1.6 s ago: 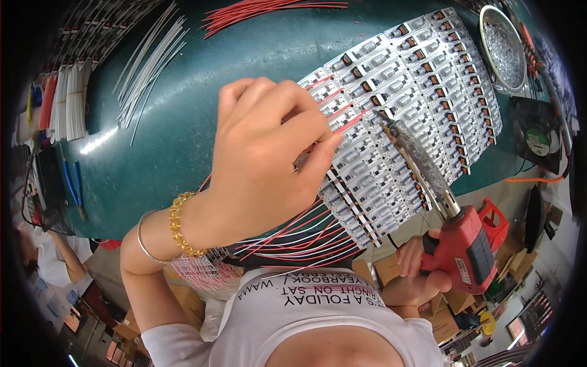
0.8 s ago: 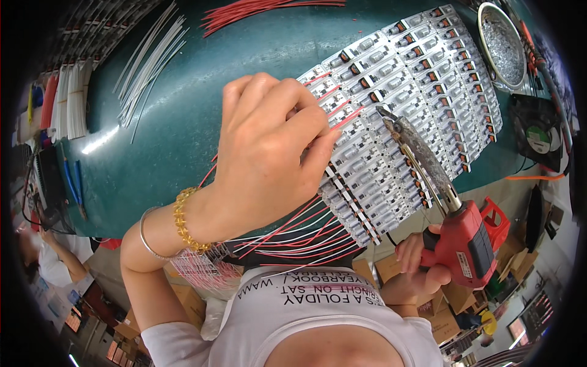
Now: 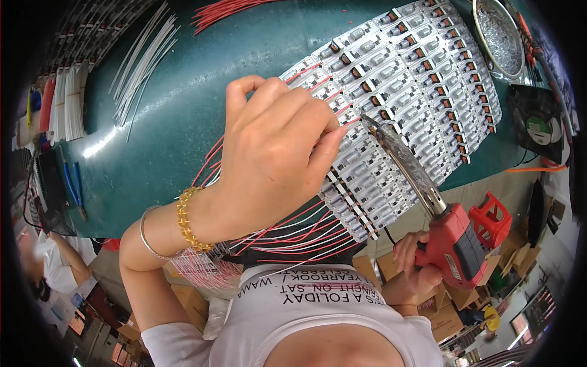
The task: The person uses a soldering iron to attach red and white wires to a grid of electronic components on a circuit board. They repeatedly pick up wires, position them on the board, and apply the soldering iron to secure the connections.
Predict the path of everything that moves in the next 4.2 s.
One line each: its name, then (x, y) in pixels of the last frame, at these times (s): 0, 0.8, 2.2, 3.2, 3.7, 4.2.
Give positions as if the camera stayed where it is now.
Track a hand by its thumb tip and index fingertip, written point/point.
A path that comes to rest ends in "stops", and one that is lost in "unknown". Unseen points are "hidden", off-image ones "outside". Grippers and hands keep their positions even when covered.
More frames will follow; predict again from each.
red soldering gun: (447, 223) (463, 216) (446, 232) (447, 243) (444, 241) (439, 226)
few red wires: (338, 128) (292, 148) hidden hidden hidden hidden
small bunch of red wires: hidden hidden (336, 149) (346, 160) stops
left hand: (328, 130)/(325, 136) (292, 35)/(292, 19) (322, 156)/(316, 160) (330, 167)/(327, 174) (332, 166)/(328, 173) (338, 171)/(323, 176)
right hand: (432, 289)/(416, 228) (450, 274)/(432, 212) (436, 288)/(423, 230) (434, 298)/(423, 234) (432, 292)/(418, 238) (420, 281)/(415, 224)

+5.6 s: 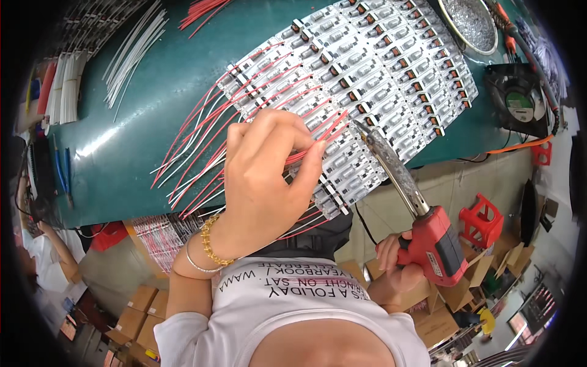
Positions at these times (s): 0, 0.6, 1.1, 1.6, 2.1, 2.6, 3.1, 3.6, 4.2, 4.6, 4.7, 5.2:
red soldering gun: (427, 224) (434, 228) (432, 238) (423, 243) (427, 239) (434, 239) (435, 249) (424, 248) (424, 248) (431, 250) stops
small bunch of red wires: (321, 140) (320, 141) (332, 147) (339, 147) (340, 147) (339, 147) (338, 163) (343, 164) (342, 164) (340, 164) (340, 165) (349, 172)
left hand: (312, 147)/(307, 147) (309, 147)/(304, 150) (319, 153)/(318, 151) (325, 152)/(325, 150) (325, 151)/(327, 151) (324, 151)/(325, 152) (324, 170)/(324, 177) (327, 171)/(324, 178) (331, 170)/(326, 181) (329, 170)/(324, 181) (329, 170)/(324, 182) (333, 175)/(335, 180)
right hand: (412, 276)/(403, 226) (417, 283)/(406, 223) (408, 284)/(400, 254) (408, 270)/(399, 256) (414, 284)/(407, 234) (420, 291)/(411, 235) (416, 295)/(408, 245) (411, 283)/(403, 256) (412, 287)/(402, 255) (412, 290)/(402, 259) (412, 292)/(403, 261) (410, 293)/(402, 265)

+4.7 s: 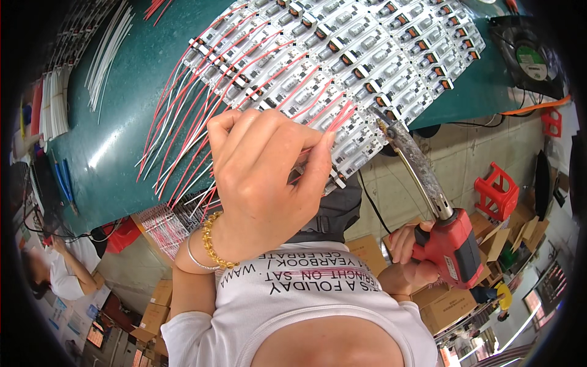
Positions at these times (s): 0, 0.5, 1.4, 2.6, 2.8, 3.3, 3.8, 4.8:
red soldering gun: (449, 227) (444, 229) (450, 235) (444, 238) (444, 239) (444, 244) (436, 245) (509, 176)
small bunch of red wires: (330, 130) (343, 138) (339, 136) (347, 151) (348, 153) (363, 160) hidden hidden
left hand: (320, 138)/(313, 152) (325, 143)/(326, 149) (325, 146)/(325, 153) unknown
right hand: (428, 275)/(418, 239) (426, 276)/(417, 243) (431, 281)/(420, 234) (426, 291)/(419, 224) (426, 293)/(420, 222) (429, 295)/(425, 229) (421, 289)/(415, 233) (479, 234)/(496, 161)

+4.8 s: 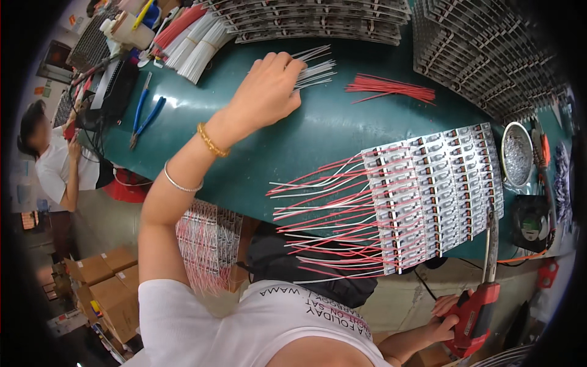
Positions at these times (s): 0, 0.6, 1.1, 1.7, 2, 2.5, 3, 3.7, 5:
red soldering gun: (484, 294) (485, 274) (487, 264) (467, 230) (467, 227) (474, 235) (461, 239) (467, 245) (464, 255)
small bunch of white wires: (298, 58) (299, 58) (361, 107) (386, 142) (386, 141) (386, 140) (389, 154) (390, 152) (394, 163)
left hand: (290, 87)/(298, 68) (296, 63)/(289, 64) (356, 111)/(345, 109) (388, 145)/(376, 145) (390, 144)/(376, 146) (389, 146)/(377, 146) (393, 156)/(383, 155) (393, 155)/(382, 154) (396, 165)/(386, 164)
right hand: (457, 323)/(479, 286) (458, 308)/(474, 270) (460, 308)/(467, 257) (462, 275)/(450, 248) (460, 271)/(449, 245) (466, 279)/(451, 244) (452, 281)/(441, 256) (457, 288)/(445, 252) (449, 296)/(441, 262)

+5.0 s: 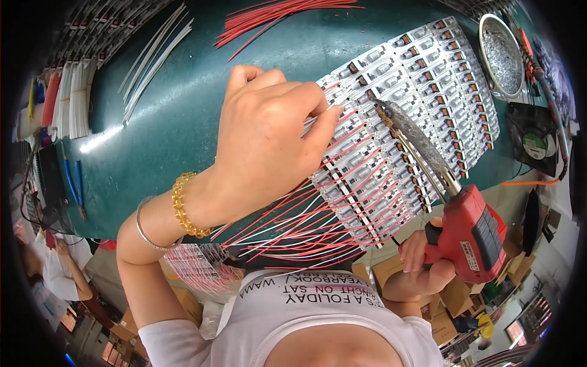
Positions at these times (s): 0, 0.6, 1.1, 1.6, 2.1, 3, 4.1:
red soldering gun: (461, 206) (464, 219) (446, 217) (462, 222) (446, 227) (461, 228) (454, 237)
small bunch of white wires: (326, 112) (326, 128) (328, 130) (331, 131) (339, 140) (338, 126) (349, 154)
left hand: (330, 113)/(314, 117) (329, 131)/(317, 138) (331, 131)/(317, 140) (332, 132)/(319, 140) (334, 143)/(327, 147) (327, 130)/(326, 130) (343, 156)/(337, 159)
right hand: (447, 271)/(433, 211) (441, 288)/(429, 221) (428, 279)/(424, 225) (434, 289)/(425, 224) (437, 290)/(424, 230) (444, 284)/(433, 221) (437, 294)/(429, 232)

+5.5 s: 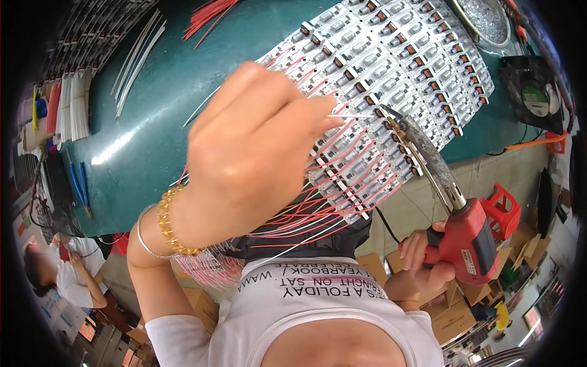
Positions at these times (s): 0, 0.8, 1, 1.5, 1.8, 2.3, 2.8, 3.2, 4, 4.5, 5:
red soldering gun: (464, 219) (445, 225) (453, 224) (467, 205) (465, 203) (466, 203) (470, 235) (449, 234) (469, 239) (452, 239) (456, 245)
small bunch of white wires: (336, 116) (348, 131) (352, 129) hidden hidden hidden hidden hidden hidden hidden hidden
small bunch of white wires: hidden hidden hidden (123, 58) (148, 39) (114, 38) (338, 150) (362, 139) (375, 159) (368, 156) (371, 154)
left hand: (319, 119)/(322, 115) (335, 133)/(335, 140) (338, 133)/(337, 139) (205, 59)/(195, 40) (148, 54)/(144, 33) (123, 43)/(124, 44) (335, 140)/(331, 142) (346, 140)/(345, 146) (356, 156)/(350, 158) (353, 154)/(353, 164) (352, 154)/(353, 163)
right hand: (451, 280)/(433, 212) (428, 284)/(422, 247) (435, 286)/(427, 221) (457, 263)/(444, 205) (451, 259)/(438, 203) (450, 255)/(437, 206) (447, 298)/(438, 229) (422, 296)/(425, 238) (434, 302)/(433, 243) stops

